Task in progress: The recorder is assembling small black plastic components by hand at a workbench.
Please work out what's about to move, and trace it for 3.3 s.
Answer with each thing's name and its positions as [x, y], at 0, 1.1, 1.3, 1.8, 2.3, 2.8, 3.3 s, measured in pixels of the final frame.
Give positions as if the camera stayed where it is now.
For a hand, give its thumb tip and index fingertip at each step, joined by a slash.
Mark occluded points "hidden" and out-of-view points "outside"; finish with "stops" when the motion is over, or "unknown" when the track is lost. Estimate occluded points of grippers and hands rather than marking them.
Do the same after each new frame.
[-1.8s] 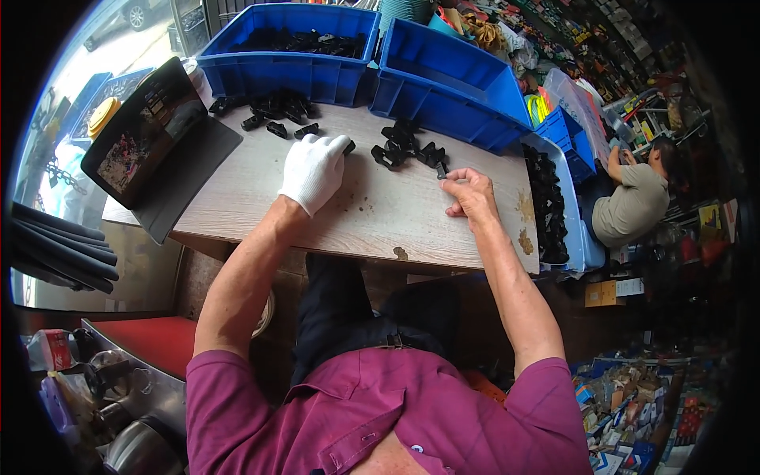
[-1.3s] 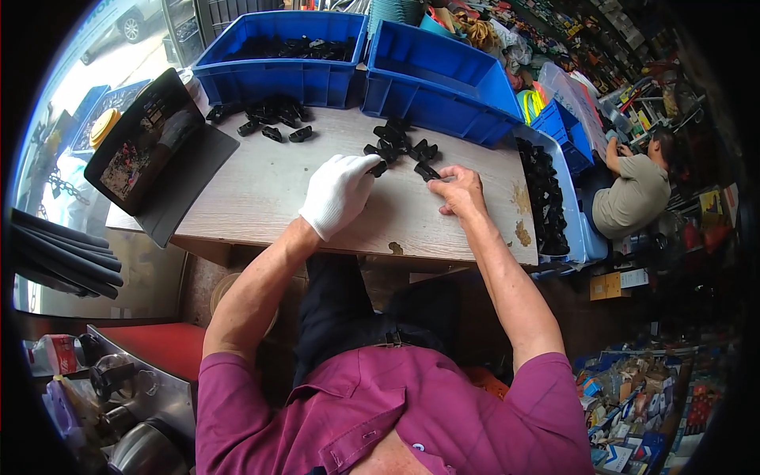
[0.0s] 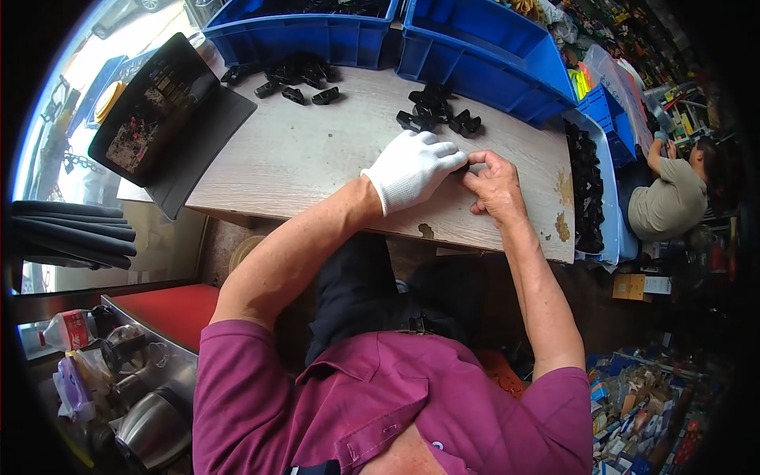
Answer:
black plastic clip housing: [462, 170] [473, 154] [513, 137] hidden hidden hidden hidden
black plastic lever insert: [325, 96] [341, 104] [349, 110] [359, 113] [369, 114] stops
left hand: [441, 171]/[459, 158] [342, 114]/[354, 105] [354, 123]/[356, 115] [364, 129]/[363, 126] [359, 115]/[356, 122] [370, 119]/[362, 118] [366, 124]/[368, 120]
right hand: [462, 175]/[462, 161] [476, 160]/[482, 161] [520, 139]/[524, 143] [487, 125]/[494, 118] [473, 132]/[482, 128] [474, 145]/[482, 137] [475, 142]/[481, 140]

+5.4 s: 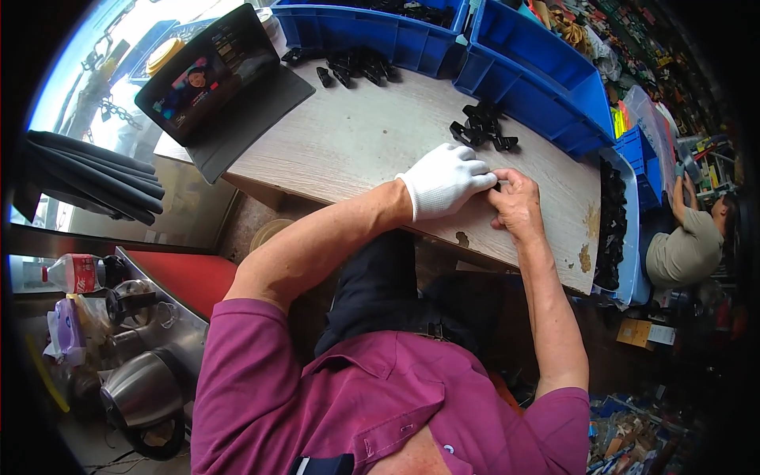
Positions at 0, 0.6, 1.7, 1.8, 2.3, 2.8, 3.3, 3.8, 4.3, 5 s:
black plastic clip housing: [496, 185] [482, 174] [543, 180] [567, 171] hidden hidden hidden hidden hidden hidden
black plastic lever insert: [324, 77] [319, 68] [329, 94] [326, 99] [388, 132] [407, 129] [408, 126] [476, 159] hidden hidden
black plastic clip housing: [506, 144] [506, 144] [506, 144] [506, 144] [506, 144] [503, 143] [503, 158] [486, 172] [496, 177] [508, 176]
left hand: [471, 191]/[489, 182] [328, 67]/[316, 67] [327, 97]/[319, 92] [324, 103]/[320, 97] [379, 139]/[382, 131] [399, 138]/[407, 123] [400, 133]/[405, 117] [465, 162]/[476, 149] [474, 178]/[491, 170] [349, 88]/[348, 77]
right hand: [488, 192]/[485, 177] [477, 185]/[484, 178] [543, 184]/[544, 185] [569, 174]/[569, 179] [554, 161]/[553, 162] [495, 146]/[499, 140] [499, 162]/[506, 153] [485, 184]/[488, 174] [492, 187]/[491, 173] [504, 184]/[510, 181]

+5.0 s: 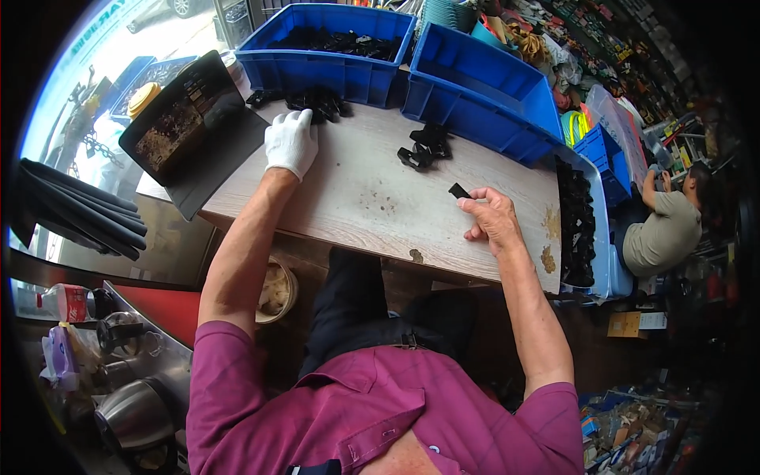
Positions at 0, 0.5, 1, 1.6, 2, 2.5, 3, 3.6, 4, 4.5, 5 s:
black plastic lever insert: [324, 123] [330, 127] [329, 125] [339, 132] [394, 157] hidden hidden hidden hidden hidden hidden
black plastic clip housing: [408, 158] [408, 158] [408, 158] [412, 162] [404, 169] [411, 169] [426, 174] [420, 176] [411, 174] [415, 173] hidden
black plastic lever insert: hidden hidden hidden hidden hidden hidden hidden hidden hidden [349, 123] [365, 146]
left hand: [312, 124]/[310, 113] [325, 129]/[315, 130] [329, 130]/[325, 124] [333, 140]/[337, 128] [386, 163]/[389, 150] [395, 169]/[409, 160] [407, 178]/[424, 169] [401, 186]/[414, 176] [318, 97]/[314, 89] [345, 130]/[346, 122] [355, 153]/[361, 144]
right hand: [459, 201]/[467, 197] [558, 176]/[558, 182] [430, 173]/[438, 165] [414, 174]/[418, 174] [401, 183]/[404, 184] [412, 179]/[413, 165] [421, 186]/[417, 170] [417, 189]/[415, 174] [409, 183]/[417, 177] [411, 182]/[420, 175] [544, 163]/[552, 168]

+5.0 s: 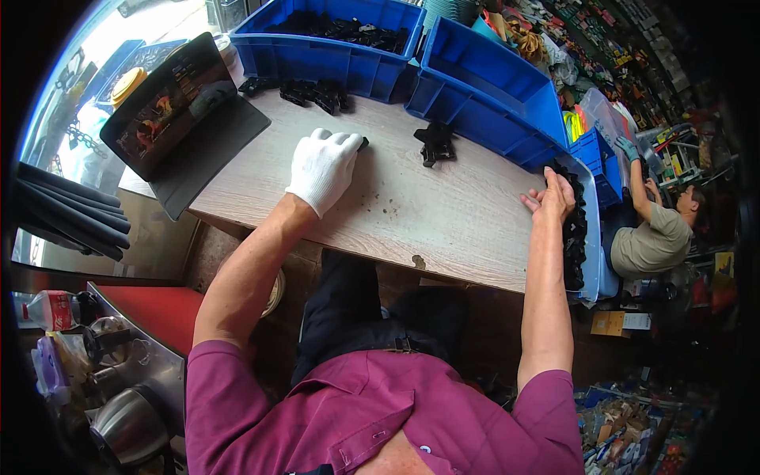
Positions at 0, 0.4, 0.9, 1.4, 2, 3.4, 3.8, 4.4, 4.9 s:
black plastic lever insert: [362, 142] [364, 143] [363, 135] [374, 154] [370, 153] [385, 140] [396, 148] hidden hidden
black plastic clip housing: [444, 152] [444, 152] [439, 159] [437, 183] [429, 192] [407, 184] [406, 181] [415, 185] [417, 191]
left hand: [351, 150]/[357, 140] [352, 151]/[358, 139] [356, 148]/[359, 128] [360, 159]/[366, 145] [421, 191]/[426, 178] [390, 142]/[383, 138] [390, 154]/[397, 140] [403, 183]/[416, 174] [399, 201]/[410, 188]
right hand: [543, 166]/[550, 171] [448, 161]/[455, 144] [443, 162]/[451, 168] [439, 174]/[445, 189] [428, 179]/[427, 197] [411, 196]/[420, 178] [410, 191]/[420, 181] [417, 194]/[420, 185] [416, 198]/[419, 185]

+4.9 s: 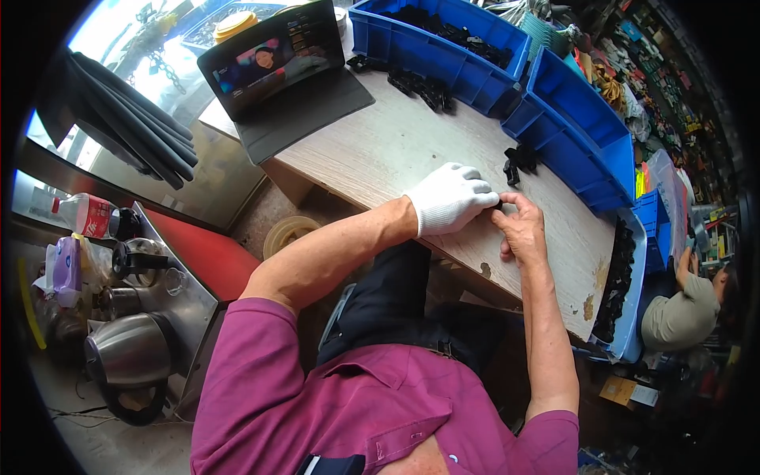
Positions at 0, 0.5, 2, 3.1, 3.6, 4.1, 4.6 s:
black plastic lever insert: hidden hidden [443, 117] [442, 120] [445, 122] [447, 121] [485, 159]
black plastic clip housing: [512, 173] [512, 173] [512, 173] [501, 164] [493, 161] [494, 163] [483, 174]
left hand: [479, 209]/[492, 200] [392, 92]/[400, 79] [435, 119]/[427, 117] [435, 121]/[442, 116] [436, 124]/[446, 116] [439, 123]/[446, 117] [473, 159]/[484, 153]
right hand: [493, 211]/[497, 200] [489, 206]/[497, 205] [574, 207]/[580, 202] [501, 176]/[505, 156] [499, 167]/[503, 166] [494, 170]/[504, 165] [485, 185]/[490, 177]

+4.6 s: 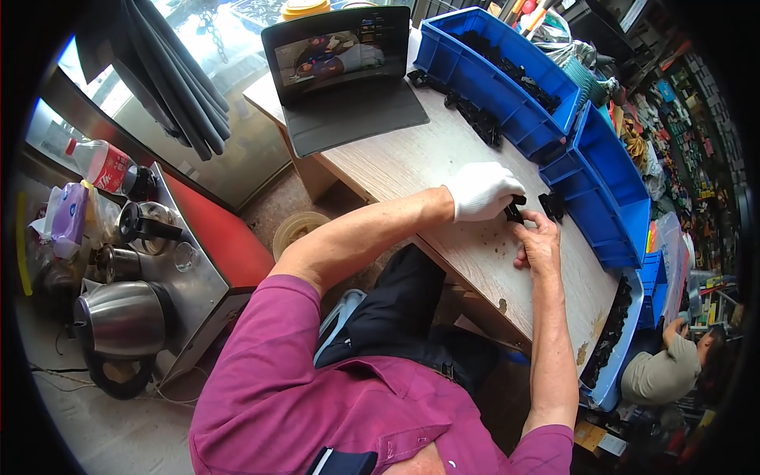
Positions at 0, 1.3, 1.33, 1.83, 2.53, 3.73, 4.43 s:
black plastic clip housing: [514, 214] [512, 218] [512, 218] [530, 238] hidden hidden hidden
black plastic lever insert: hidden hidden hidden [487, 155] [505, 191] [533, 199] hidden
black plastic clip housing: hidden [546, 205] [546, 205] [546, 205] [546, 205] [536, 210] [528, 238]
left hand: [508, 197]/[519, 194] [499, 168]/[511, 162] [492, 158]/[503, 152] [479, 152]/[488, 151] [491, 192]/[504, 185] [526, 203]/[532, 194] [513, 235]/[530, 232]
right hand: [512, 224]/[517, 216] [511, 227]/[516, 222] [510, 226]/[516, 222] [535, 247]/[537, 246] [587, 258]/[587, 260] [529, 215]/[527, 219] [522, 244]/[521, 245]

